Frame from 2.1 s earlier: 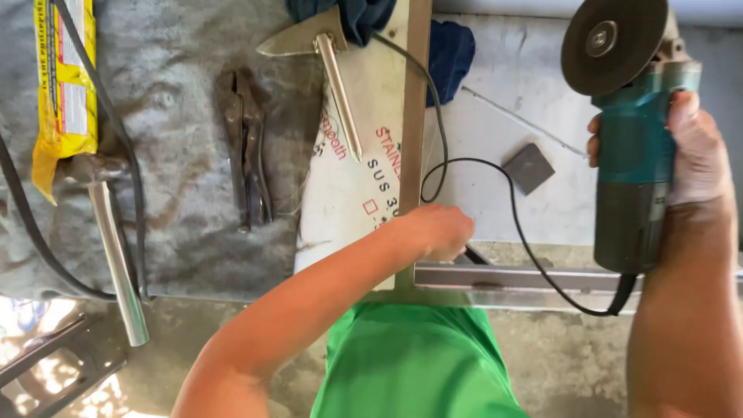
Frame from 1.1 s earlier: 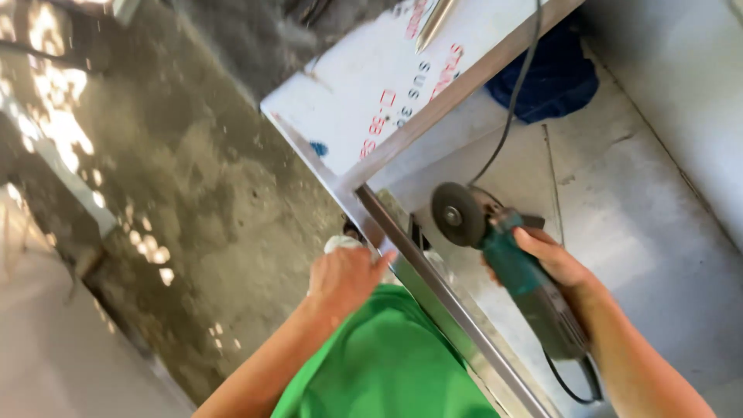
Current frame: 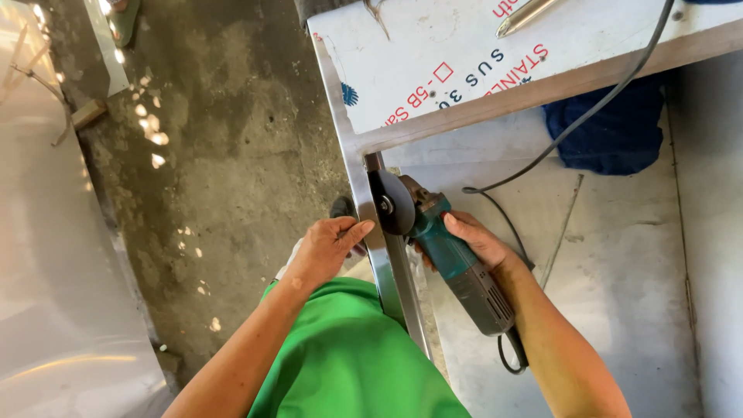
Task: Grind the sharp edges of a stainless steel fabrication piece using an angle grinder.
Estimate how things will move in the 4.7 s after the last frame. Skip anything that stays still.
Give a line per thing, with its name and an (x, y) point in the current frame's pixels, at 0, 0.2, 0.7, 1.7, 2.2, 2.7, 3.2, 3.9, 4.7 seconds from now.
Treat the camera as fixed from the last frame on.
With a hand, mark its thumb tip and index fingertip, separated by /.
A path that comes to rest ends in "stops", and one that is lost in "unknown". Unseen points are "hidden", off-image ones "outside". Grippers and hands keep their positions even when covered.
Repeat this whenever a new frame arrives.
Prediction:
teal angle grinder with dark disc: (448, 252) (446, 249) (447, 249) (451, 255) (490, 266) (457, 258) (450, 257) (461, 273) (544, 317)
left hand: (369, 226)/(353, 244) (370, 223)/(360, 243) (369, 224)/(356, 245) (372, 224)/(352, 245) (386, 201)/(362, 192) (418, 286)/(396, 286) (404, 277)/(393, 277) (387, 269)/(380, 266) (345, 212)/(363, 172)
right hand: (450, 214)/(417, 226) (448, 214)/(416, 224) (445, 214)/(419, 222) (445, 222)/(421, 226) (505, 237)/(468, 238) (463, 226)/(435, 234) (450, 225)/(428, 226) (470, 242)/(449, 230) (576, 304)/(563, 270)

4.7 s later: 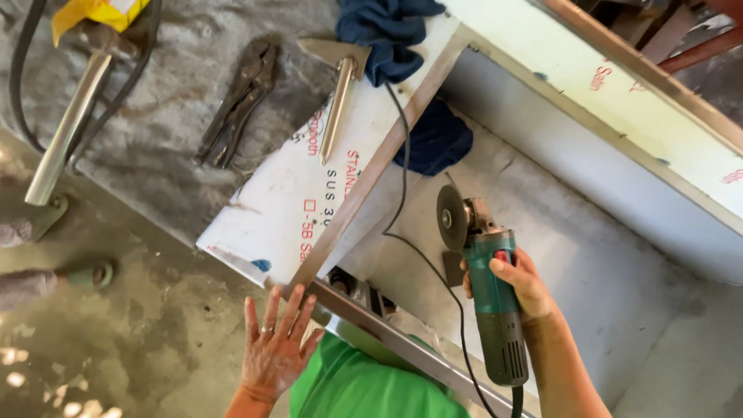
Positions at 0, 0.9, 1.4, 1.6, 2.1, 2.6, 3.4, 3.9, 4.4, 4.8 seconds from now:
teal angle grinder with dark disc: (491, 282) (489, 140) (487, 128) (485, 128) (476, 123) (488, 134) (553, 218) (530, 218) (493, 157) (414, 59)
left hand: (321, 331)/(309, 295) (483, 121)/(483, 150) (470, 116)/(476, 145) (469, 115)/(475, 144) (461, 114)/(467, 141) (474, 123)/(478, 152) (448, 40)/(467, 19) (478, 108)/(469, 112) (489, 201)/(482, 209) (355, 100)/(382, 38)
right hand: (495, 261)/(476, 244) (465, 119)/(524, 119) (460, 108)/(519, 103) (459, 111)/(516, 106) (453, 109)/(510, 103) (466, 119)/(522, 114) (574, 176)/(546, 179) (570, 190)/(523, 183) (535, 119)/(489, 126) (456, 56)/(412, 51)

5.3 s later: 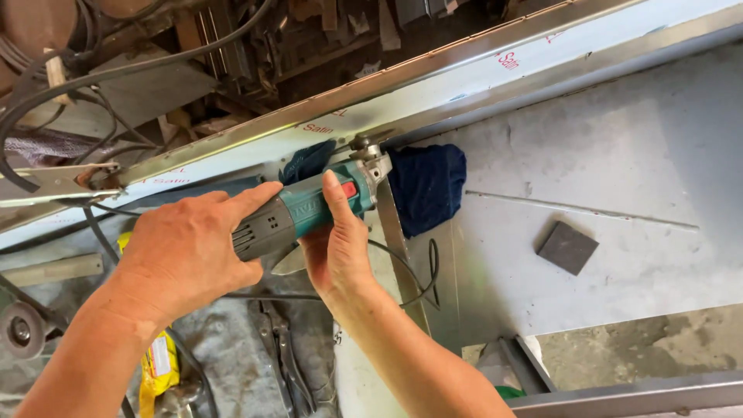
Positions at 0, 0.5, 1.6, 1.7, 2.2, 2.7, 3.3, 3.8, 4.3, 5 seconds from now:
teal angle grinder with dark disc: (308, 207) (306, 199) (333, 213) (366, 232) (542, 267) (551, 265) (438, 234) (317, 219) (318, 218) (328, 211)
left hand: (255, 268)/(270, 185) (245, 256)/(271, 179) (271, 269)/(296, 189) (327, 287)/(328, 202) (376, 158)/(390, 128) (378, 157)/(385, 127) (446, 334)/(404, 237) (270, 287)/(271, 207) (268, 284)/(274, 203) (276, 272)/(287, 191)
right hand: (333, 178)/(316, 179) (331, 174)/(325, 176) (364, 190)/(353, 190) (402, 205)/(379, 204) (590, 240)/(546, 235) (603, 239)/(536, 224) (464, 224)/(429, 223) (334, 195)/(325, 195) (353, 193)/(320, 201) (363, 185)/(322, 199)

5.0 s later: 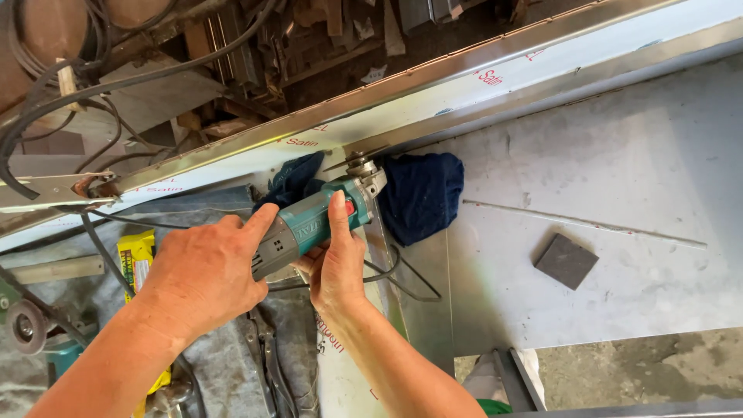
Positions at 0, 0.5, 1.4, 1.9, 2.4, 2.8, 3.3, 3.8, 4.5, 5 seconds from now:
teal angle grinder with dark disc: (312, 221) (320, 243) (553, 243) (499, 244) (501, 242) (500, 252) stops
left hand: (256, 281)/(269, 201) (270, 322)/(268, 232) (409, 365)/(377, 354) (377, 365)/(350, 359) (390, 353)/(349, 357) (390, 343)/(357, 343) outside outside outside outside
right hand: (343, 197)/(306, 209) (351, 218)/(330, 218) (536, 242)/(533, 243) (490, 262)/(501, 248) (494, 256)/(517, 243) (575, 336)/(582, 305) outside outside outside outside

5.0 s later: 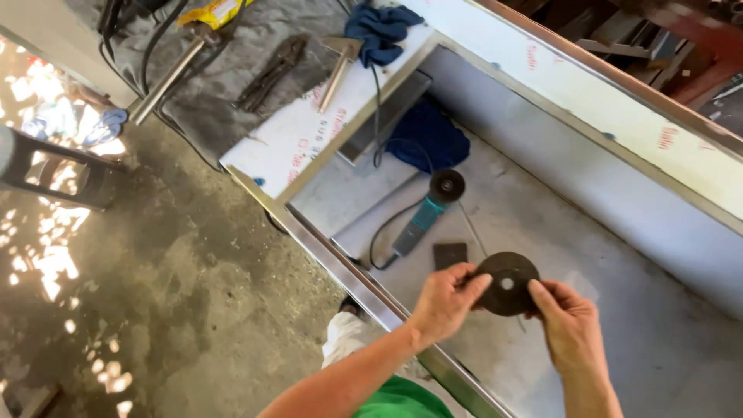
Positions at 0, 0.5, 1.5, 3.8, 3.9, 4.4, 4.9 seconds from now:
loose dark abrasive disc: (506, 283) (268, 68) hidden (269, 51) (269, 51) hidden hidden
long thin metal strip: (483, 248) (483, 248) (483, 248) (483, 248) (483, 248) (489, 267) (494, 273)
left hand: (489, 280)/(491, 276) (254, 75)/(255, 77) outside (365, 155)/(354, 161) (397, 184)/(386, 187) (484, 279)/(491, 274) (489, 280)/(492, 275)
right hand: (540, 287)/(531, 284) (436, 283)/(436, 281) outside unknown

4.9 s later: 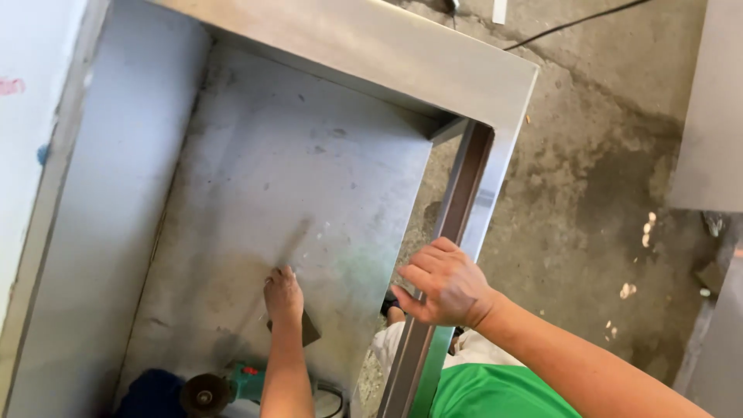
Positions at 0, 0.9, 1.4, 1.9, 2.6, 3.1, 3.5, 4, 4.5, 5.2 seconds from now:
long thin metal strip: (282, 269) (414, 300) (472, 341) (441, 303) (432, 128) (528, 1) (496, 49) (397, 110) (350, 202) (366, 292)
left hand: (293, 274)/(286, 273) (424, 256)/(415, 240) (498, 210)/(478, 213) (495, 183)/(481, 210) (508, 147)/(509, 134) (511, 113)/(496, 108) (511, 129)/(499, 121) (479, 146)/(477, 127) (458, 145)/(454, 145) (440, 190)/(428, 196)
right hand: (397, 289)/(405, 275) (479, 309)/(485, 294) (533, 184)/(527, 182) (536, 177)/(529, 175) (520, 122)/(513, 113) (493, 145)/(488, 119) (491, 141)/(489, 118) (491, 138)/(482, 127) (495, 141)/(484, 120) (494, 144)/(487, 125)

